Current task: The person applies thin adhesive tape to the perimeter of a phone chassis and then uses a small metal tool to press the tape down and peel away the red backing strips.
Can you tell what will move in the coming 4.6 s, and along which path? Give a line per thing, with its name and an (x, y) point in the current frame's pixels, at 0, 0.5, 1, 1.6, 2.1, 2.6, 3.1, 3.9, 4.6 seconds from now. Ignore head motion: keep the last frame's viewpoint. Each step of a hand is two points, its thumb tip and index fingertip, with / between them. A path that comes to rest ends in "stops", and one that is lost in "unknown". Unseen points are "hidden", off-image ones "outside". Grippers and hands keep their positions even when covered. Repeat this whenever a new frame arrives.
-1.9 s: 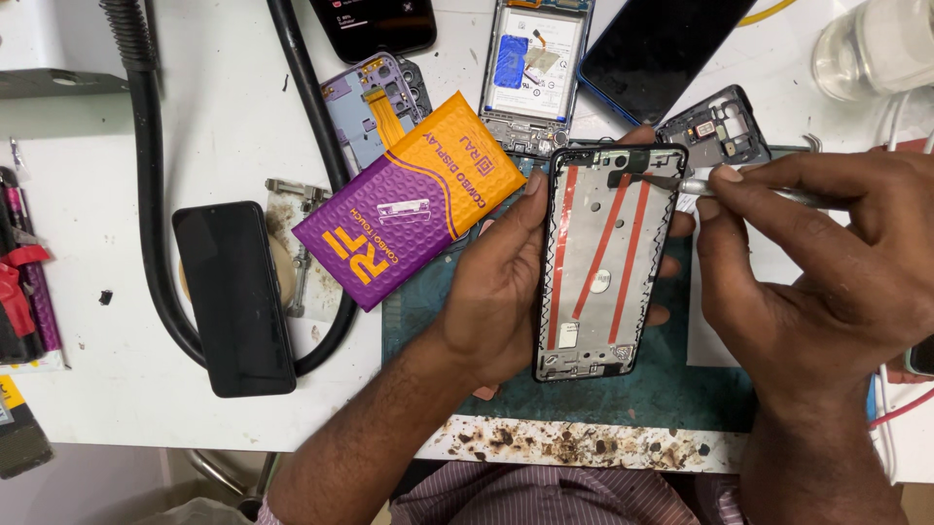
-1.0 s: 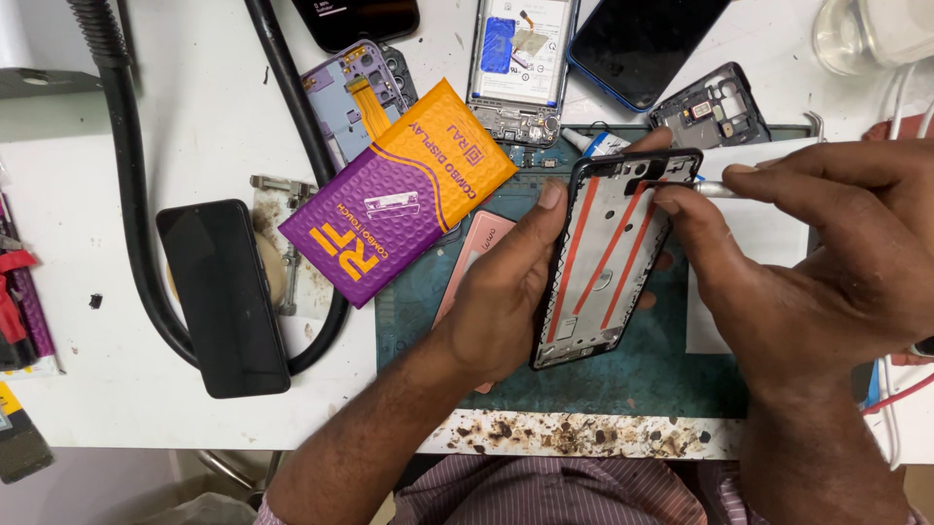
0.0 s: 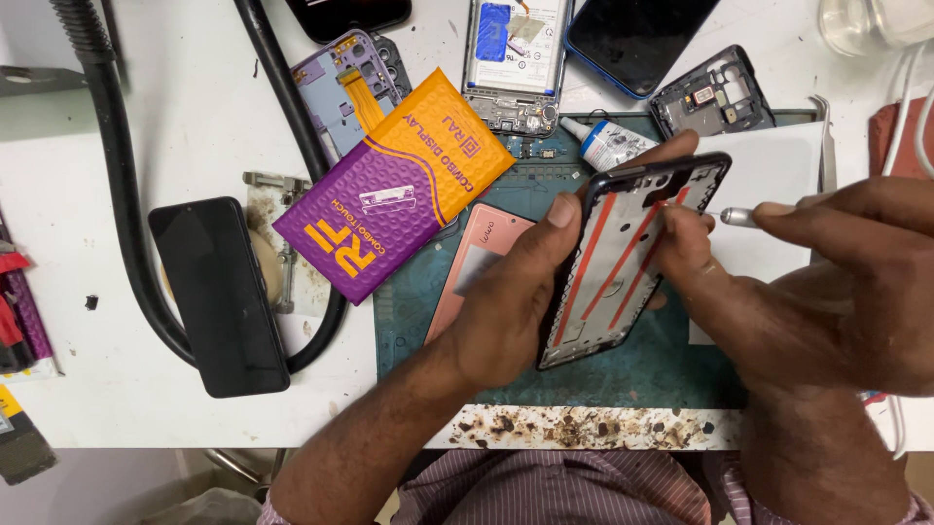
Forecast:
phone chassis with silver plate: (626, 262) (626, 260) (609, 242) (571, 214) (554, 199) (551, 187) (548, 184) (559, 187) (556, 189)
silver craft knife: (795, 220) (806, 202) (718, 248) (764, 241) (717, 268) (658, 304) (720, 267) (695, 236) (690, 238)
red tape backing strip: (622, 261) (623, 259) (612, 243) (571, 193) (550, 177) (550, 171) (545, 163) (555, 167) (552, 169)
red tape backing strip: (644, 265) (645, 262) (624, 233) (602, 203) (583, 183) (574, 175) (581, 169) (591, 172) (589, 172)
left hand: (561, 194)/(665, 156) (573, 190)/(665, 162) (557, 183)/(643, 160) (479, 137)/(588, 114) (449, 128)/(572, 104) (456, 139)/(563, 124) (435, 124)/(577, 85) (447, 112)/(591, 90) (444, 114)/(588, 82)
right hand: (683, 229)/(778, 209) (692, 220)/(785, 189) (631, 267)/(671, 199) (658, 278)/(695, 219) (611, 303)/(599, 256) (565, 380)/(564, 272) (639, 327)/(630, 258) (641, 249)/(618, 241) (643, 254)/(620, 242)

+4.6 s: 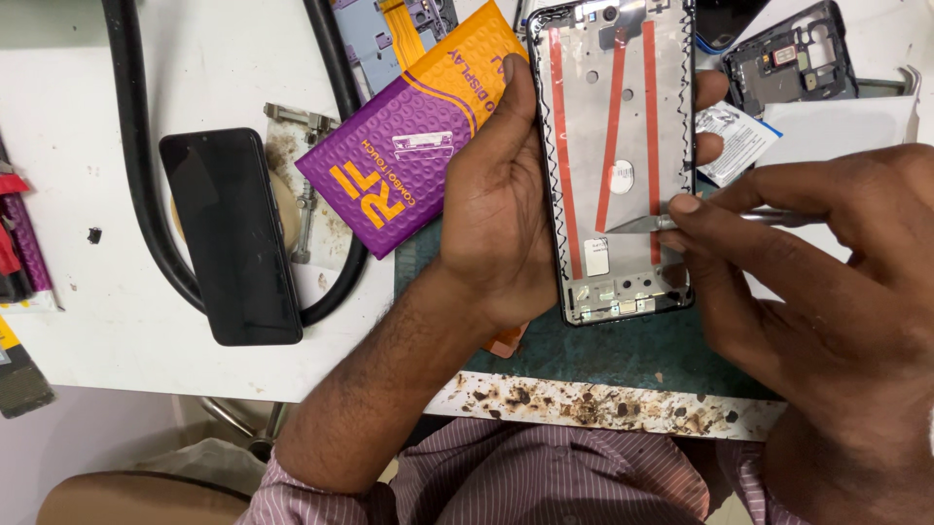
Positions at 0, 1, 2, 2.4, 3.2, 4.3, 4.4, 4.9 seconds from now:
left hand: (503, 64)/(660, 42) (505, 66)/(650, 69) (496, 64)/(651, 49) (515, 73)/(645, 76) (500, 71)/(654, 50) (490, 75)/(642, 51) (492, 74)/(642, 53) (506, 78)/(649, 64)
right hand: (699, 234)/(682, 218) (684, 231)/(685, 206) (684, 225)/(688, 202) (687, 228)/(688, 204) (680, 240)/(685, 219) (673, 233)/(690, 207) (674, 235)/(686, 201) (693, 245)/(636, 204)

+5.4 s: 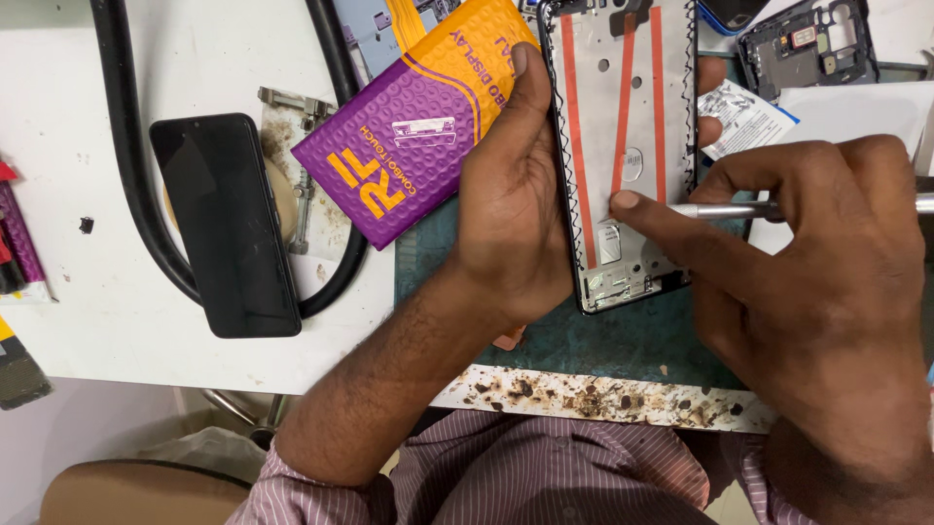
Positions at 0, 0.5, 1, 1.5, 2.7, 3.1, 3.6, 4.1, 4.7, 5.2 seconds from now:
phone chassis with silver plate: (622, 149) (634, 153) (632, 166) (573, 93) (592, 104) (615, 129) (656, 174) (675, 208) stops
silver craft knife: (762, 210) (778, 192) outside (933, 182) (885, 226) outside (920, 300) (897, 227) (888, 223) (903, 229)
red tape backing strip: (623, 117) (637, 123) (725, 112) (823, 101) hidden hidden hidden hidden hidden hidden
red tape backing strip: (660, 124) (665, 138) (660, 156) (610, 76) (628, 87) (650, 120) (688, 176) (706, 211) stops
left hand: (510, 60)/(652, 49) (540, 75)/(657, 80) (556, 64)/(675, 59) outside outside (509, 14)/outside (555, 45)/(719, 18) (589, 107)/(749, 81) (596, 126)/(740, 89) (580, 102)/(731, 90)
right hand: (720, 247)/(631, 199) (748, 249)/(655, 199) outside/(909, 139) (823, 208)/(834, 150) (897, 245)/(880, 219) outside/(927, 293) (861, 242)/(890, 219) (799, 193)/(851, 169) (803, 192)/(842, 172) (797, 170)/(845, 156)

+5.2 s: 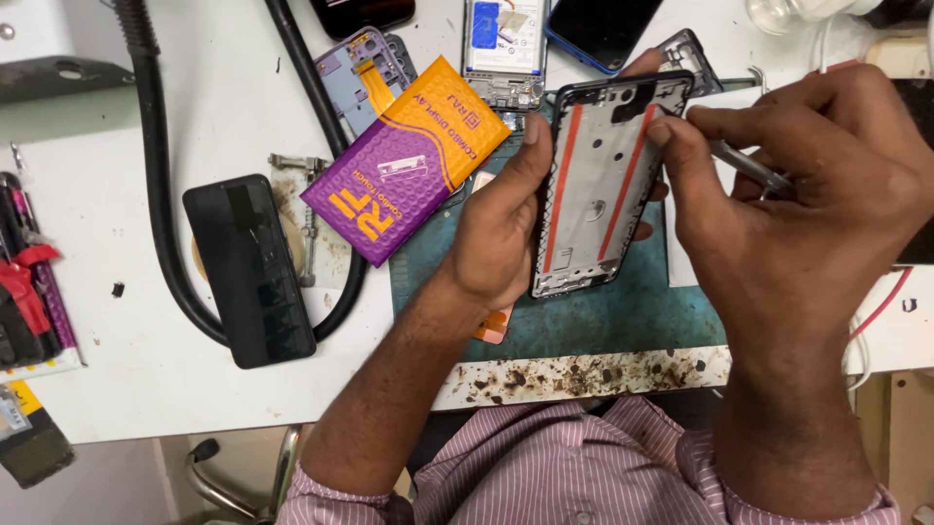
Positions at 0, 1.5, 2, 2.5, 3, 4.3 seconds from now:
left hand: (523, 120)/(627, 103) (535, 133)/(632, 112) (527, 129)/(627, 123) (528, 133)/(629, 128) stops
right hand: (678, 144)/(703, 128) (685, 158)/(710, 139) (687, 166)/(706, 138) (685, 163)/(707, 142) (690, 162)/(705, 137) (695, 166)/(712, 138)

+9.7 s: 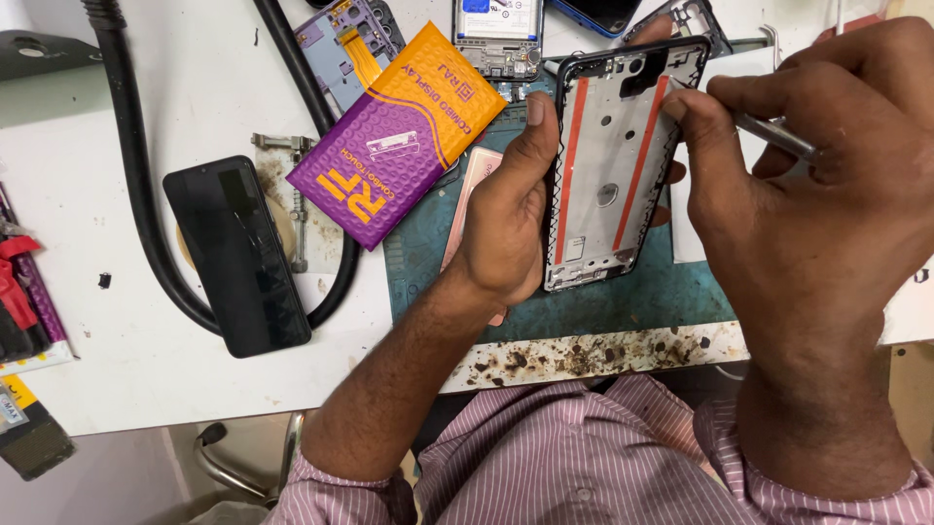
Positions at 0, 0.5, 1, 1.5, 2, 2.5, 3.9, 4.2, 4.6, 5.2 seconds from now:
phone chassis with silver plate: (619, 163) (619, 162) (623, 164) (625, 166) (626, 168) (630, 164) (628, 162) (559, 127) (507, 107) (576, 124)
silver craft knife: (775, 134) (774, 131) (786, 131) (801, 128) (801, 129) (810, 133) (804, 128) (790, 141) (770, 158) (741, 183)
red tape backing strip: (639, 163) (638, 162) (644, 164) (646, 167) (646, 169) (650, 163) (646, 166) (605, 219) (646, 483) (646, 483)
left hand: (530, 106)/(643, 102) (530, 106)/(643, 105) (537, 106)/(644, 103) (539, 112)/(652, 123) (541, 111)/(657, 108) (542, 112)/(657, 116) (558, 118)/(654, 134) (461, 60)/(586, 39) (406, 41)/(526, 12) (473, 47)/(593, 9)
right hand: (713, 137)/(728, 108) (713, 137)/(728, 106) (715, 140)/(728, 110) (716, 136)/(739, 119) (712, 142)/(736, 111) (720, 145)/(752, 116) (728, 153)/(759, 124) (663, 311)/(667, 284) (726, 332)/(711, 294) (725, 188)/(721, 148)

